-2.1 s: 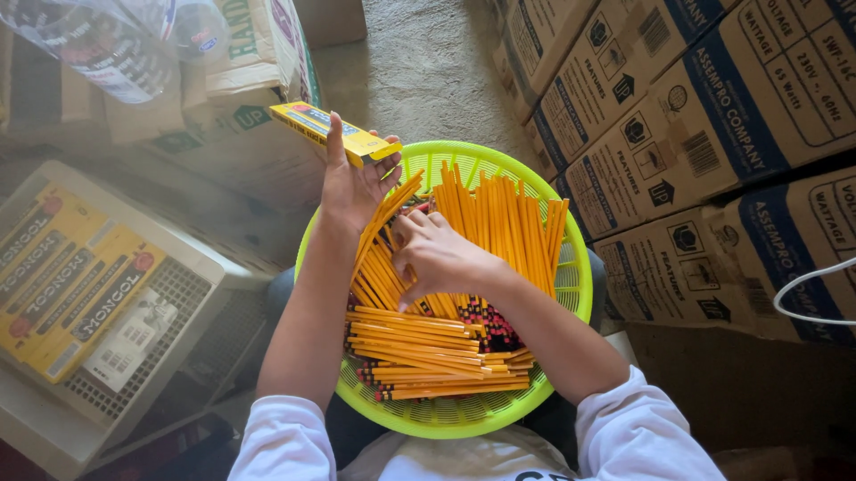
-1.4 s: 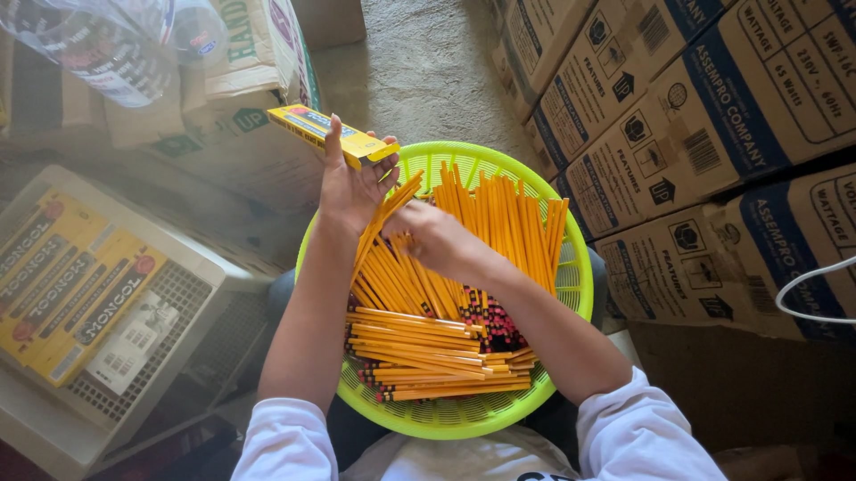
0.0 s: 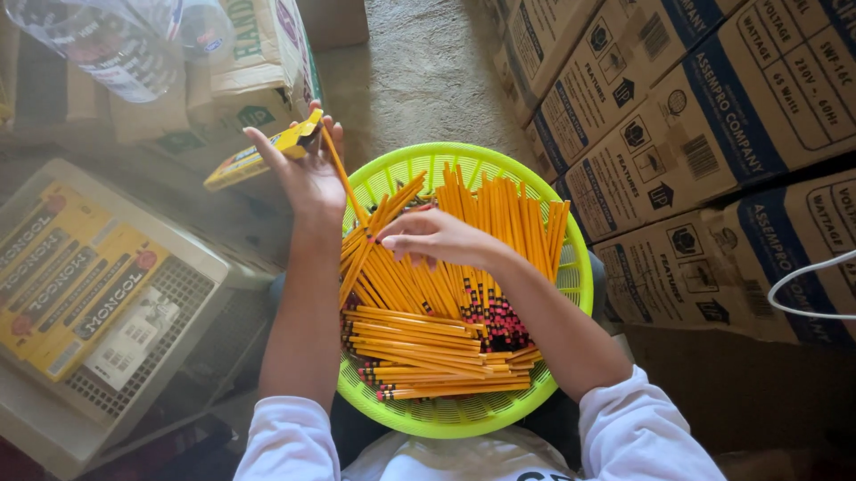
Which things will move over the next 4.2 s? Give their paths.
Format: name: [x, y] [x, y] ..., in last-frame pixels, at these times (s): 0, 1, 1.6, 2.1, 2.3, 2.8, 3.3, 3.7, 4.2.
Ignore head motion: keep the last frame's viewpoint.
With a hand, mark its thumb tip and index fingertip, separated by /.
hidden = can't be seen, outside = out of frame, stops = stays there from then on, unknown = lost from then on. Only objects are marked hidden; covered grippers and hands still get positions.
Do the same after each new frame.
yellow Mongol pencil box: [263, 155] [273, 165] [271, 169] [271, 160] [270, 156] [345, 145] [368, 142] [372, 143] [377, 138]
yellow pencil with pink eraser: [348, 187] [397, 130] [397, 139] [399, 138] [392, 144] [400, 155] hidden hidden hidden
left hand: [248, 133]/[296, 124] [261, 133]/[308, 124] [253, 133]/[307, 118] [270, 123]/[305, 126] [280, 122]/[311, 128] [352, 127]/[389, 134] [384, 134]/[422, 148] [392, 137]/[428, 155] [385, 135]/[424, 150]
right hand: [389, 244]/[381, 242] [469, 149]/[461, 144] [477, 145]/[469, 146] [477, 146]/[470, 143] [471, 149]/[464, 144] [444, 166]/[441, 148] [437, 176]/[442, 169] [437, 174]/[446, 166] [429, 179]/[434, 166]

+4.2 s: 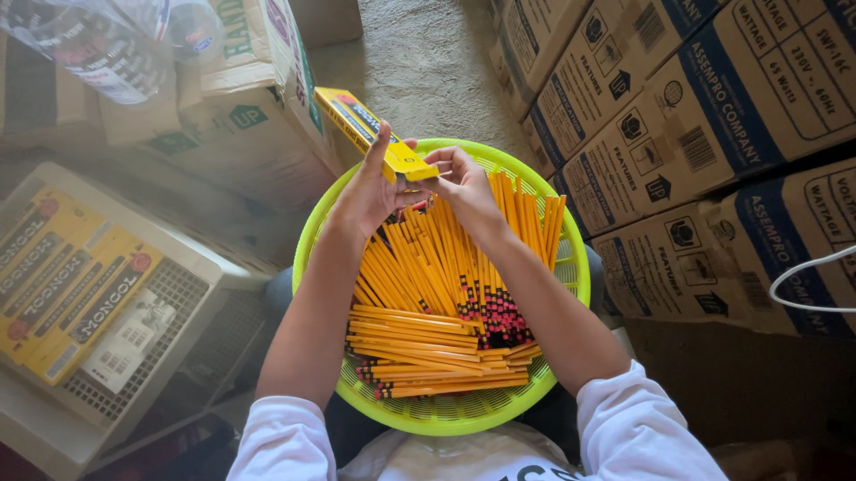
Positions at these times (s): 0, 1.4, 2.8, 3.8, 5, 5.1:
yellow Mongol pencil box: [369, 134] [323, 128] stops
left hand: [376, 131]/[417, 145] [294, 131]/[358, 131] stops
right hand: [422, 174]/[427, 161] [399, 233]/[390, 221] [405, 268]/[419, 254] [418, 296]/[416, 277] [405, 282]/[394, 272] [402, 271]/[393, 260]

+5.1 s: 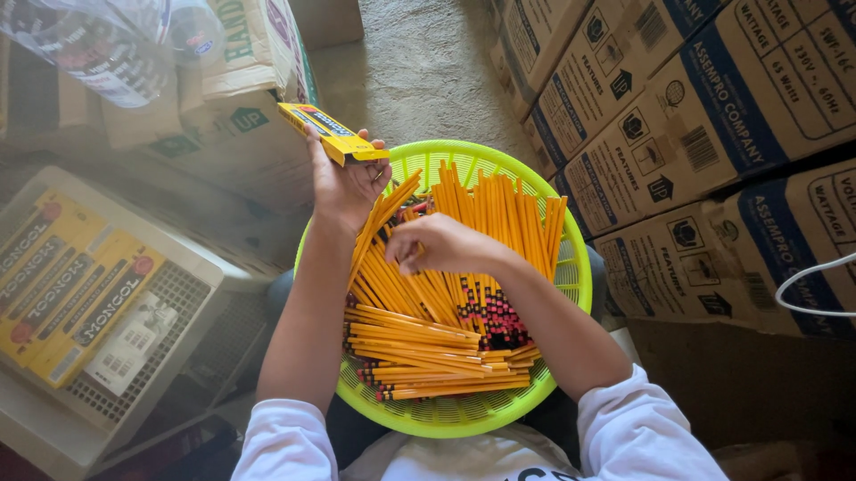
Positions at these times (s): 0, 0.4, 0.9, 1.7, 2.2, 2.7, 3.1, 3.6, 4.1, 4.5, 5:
yellow Mongol pencil box: [329, 132] [334, 133] [333, 132] [356, 126] [279, 143] [263, 151] [245, 155] [274, 131] [342, 127] [362, 127] [357, 127]
yellow pencil with pink eraser: hidden hidden hidden [419, 234] [362, 199] [354, 181] [361, 170] [372, 164] [392, 161] hidden hidden
left hand: [303, 131]/[362, 134] [308, 131]/[365, 137] [308, 130]/[366, 137] [328, 124]/[386, 139] [244, 144]/[305, 133] [219, 161]/[279, 140] [216, 159]/[265, 134] [266, 129]/[306, 114] [333, 125]/[381, 127] [351, 126]/[400, 136] [346, 126]/[396, 135]
right hand: [404, 272]/[395, 262] [413, 292]/[407, 283] [408, 248]/[400, 245] [414, 183]/[417, 166] [389, 247]/[390, 234] [386, 232]/[393, 227] [412, 189]/[409, 178] [412, 189]/[405, 168] [416, 187]/[414, 162] [416, 183]/[413, 165] [408, 197]/[403, 166]

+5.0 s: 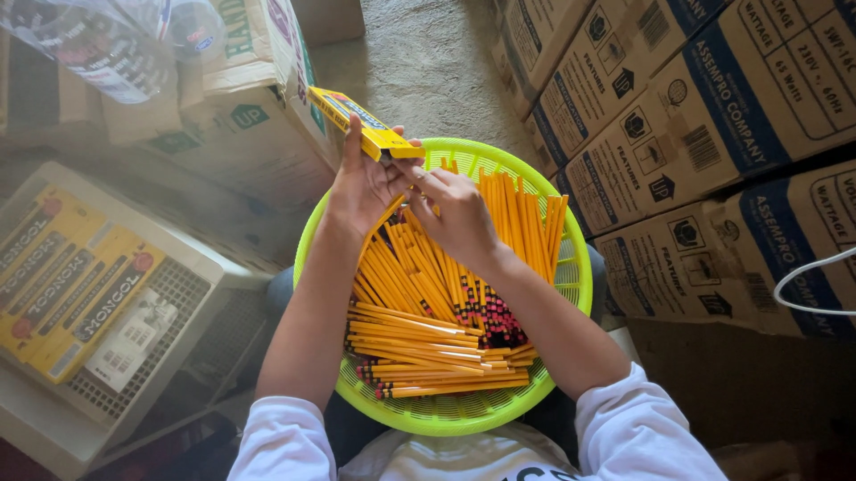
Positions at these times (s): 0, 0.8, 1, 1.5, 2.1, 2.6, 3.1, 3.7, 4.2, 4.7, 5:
yellow Mongol pencil box: [358, 124] [359, 125] [355, 124] [331, 126] [332, 128] [331, 128] [333, 129] [333, 129] [339, 124] [344, 130] [357, 125]
yellow pencil with pink eraser: hidden hidden hidden hidden hidden hidden hidden [407, 264] [424, 195] [426, 197] [449, 217]
left hand: [347, 123]/[398, 132] [340, 123]/[397, 128] [337, 123]/[394, 127] [311, 121]/[364, 119] [312, 121]/[365, 120] [311, 120]/[364, 121] [312, 119]/[365, 122] [312, 120]/[365, 121] [332, 120]/[379, 118] [340, 122]/[385, 130] [375, 130]/[405, 139]
right hand: [410, 196]/[405, 164] [409, 198]/[406, 149] [411, 198]/[409, 159] [388, 229]/[393, 210] [391, 246]/[387, 228] [392, 263]/[379, 235] [402, 268]/[383, 244] [413, 271]/[390, 259] [422, 201]/[402, 167] [429, 199]/[410, 156] [425, 181]/[433, 159]

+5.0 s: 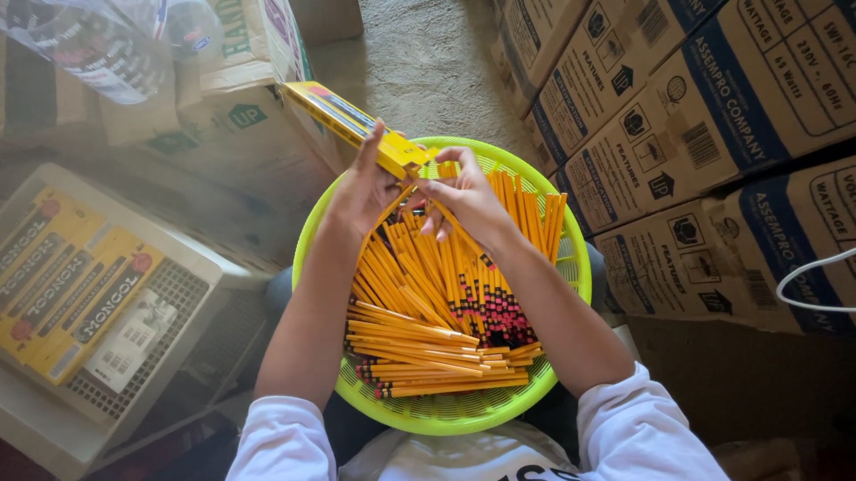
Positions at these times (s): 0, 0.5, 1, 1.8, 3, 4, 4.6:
yellow Mongol pencil box: [356, 127] [375, 145] [317, 137] [345, 138] [373, 135] [340, 133] [341, 131]
yellow pencil with pink eraser: [448, 218] [444, 215] [398, 159] [396, 181] hidden hidden hidden
left hand: [373, 131]/[404, 140] [384, 135]/[416, 152] [311, 120]/[350, 123] [341, 124]/[384, 138] [343, 131]/[408, 143] [324, 121]/[369, 128] [336, 124]/[371, 128]
right hand: [423, 182]/[431, 160] [428, 178]/[432, 162] [470, 146]/[446, 149] [416, 176]/[415, 174] [412, 184]/[431, 164] [390, 281]/[378, 256] [394, 229]/[382, 209]

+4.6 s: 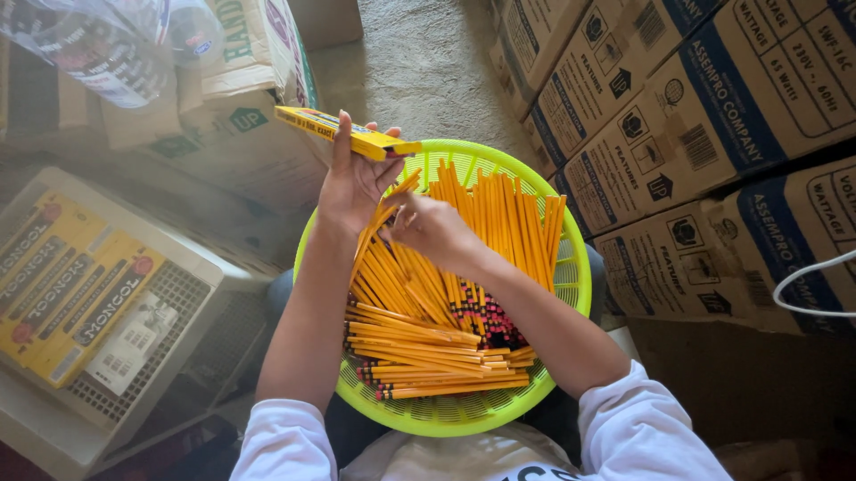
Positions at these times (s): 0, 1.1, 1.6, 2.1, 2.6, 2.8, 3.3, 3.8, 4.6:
yellow Mongol pencil box: [342, 132] [332, 149] [318, 152] [319, 155] [316, 154] [319, 151] [333, 149] stops
yellow pencil with pink eraser: hidden hidden hidden hidden [427, 310] [415, 250] [431, 226] [470, 190] [474, 202]
left hand: [338, 125]/[372, 129] [257, 136]/[299, 126] [245, 143]/[287, 132] [251, 144]/[292, 131] [253, 145]/[296, 130] [252, 147]/[296, 129] [255, 138]/[299, 126] stops
right hand: [395, 230]/[384, 209] [388, 250]/[379, 236] [417, 296]/[404, 277] [411, 308]/[405, 293] [437, 319]/[431, 316] [410, 249]/[392, 244] [418, 205]/[386, 192] [431, 188]/[427, 174] [448, 195]/[436, 179]

